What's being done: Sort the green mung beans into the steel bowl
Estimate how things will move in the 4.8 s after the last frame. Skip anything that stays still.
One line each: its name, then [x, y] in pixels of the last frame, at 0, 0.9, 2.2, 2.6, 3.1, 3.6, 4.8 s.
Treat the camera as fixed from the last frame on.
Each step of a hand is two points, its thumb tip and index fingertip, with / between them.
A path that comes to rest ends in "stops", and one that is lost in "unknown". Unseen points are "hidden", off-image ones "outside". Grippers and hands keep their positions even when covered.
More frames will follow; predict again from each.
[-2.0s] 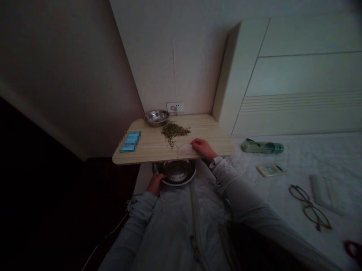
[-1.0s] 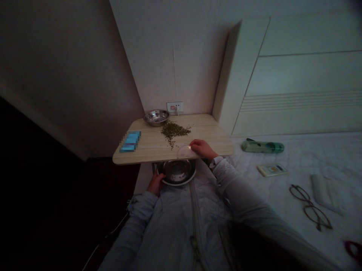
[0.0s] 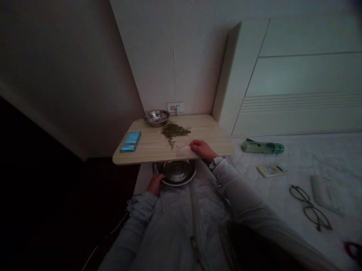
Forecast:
clear plastic scraper: [184, 151] [187, 143] [187, 143] [185, 144] [186, 140] [180, 141] [178, 147]
right hand: [192, 148]/[189, 148] [195, 142]/[194, 142] [194, 143]/[193, 142] [192, 142]/[191, 142] [192, 140]/[190, 137] [189, 141]/[186, 137] [187, 145]/[183, 142]

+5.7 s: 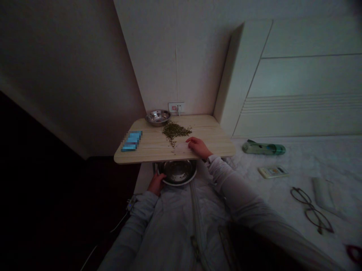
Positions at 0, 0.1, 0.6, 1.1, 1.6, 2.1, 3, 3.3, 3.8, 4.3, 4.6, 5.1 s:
clear plastic scraper: [180, 146] [180, 147] [181, 149] [180, 149] [180, 144] [179, 145] [172, 147] [177, 143] [184, 140] [189, 138] stops
right hand: [190, 146]/[186, 143] [190, 146]/[186, 144] [190, 146]/[186, 144] [189, 146]/[185, 145] [189, 144]/[185, 141] [187, 145]/[184, 142] [179, 148]/[177, 144] [184, 145]/[183, 141] [190, 140]/[189, 137] [195, 138]/[193, 135] stops

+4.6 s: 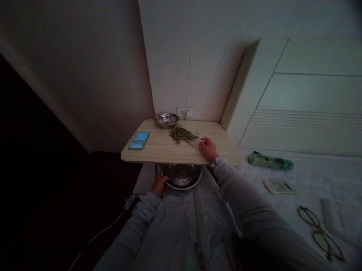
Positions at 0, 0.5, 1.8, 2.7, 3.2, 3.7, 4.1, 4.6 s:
clear plastic scraper: [194, 142] [194, 143] [191, 146] [189, 147] [189, 148] [187, 149] [187, 151] [185, 153]
right hand: [201, 143]/[200, 140] [200, 144]/[199, 141] [199, 147]/[197, 144] [197, 148]/[195, 145] [197, 149]/[195, 146] [196, 150]/[193, 147] stops

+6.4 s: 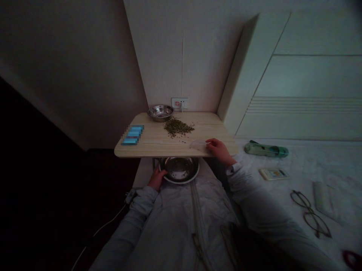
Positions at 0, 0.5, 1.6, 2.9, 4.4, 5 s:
clear plastic scraper: [198, 145] [195, 148] [187, 137] [184, 142] [195, 145] [193, 147]
right hand: [208, 146]/[206, 144] [205, 149]/[202, 147] [195, 137]/[193, 134] [193, 141]/[190, 139] [204, 145]/[202, 143] [202, 146]/[200, 145]

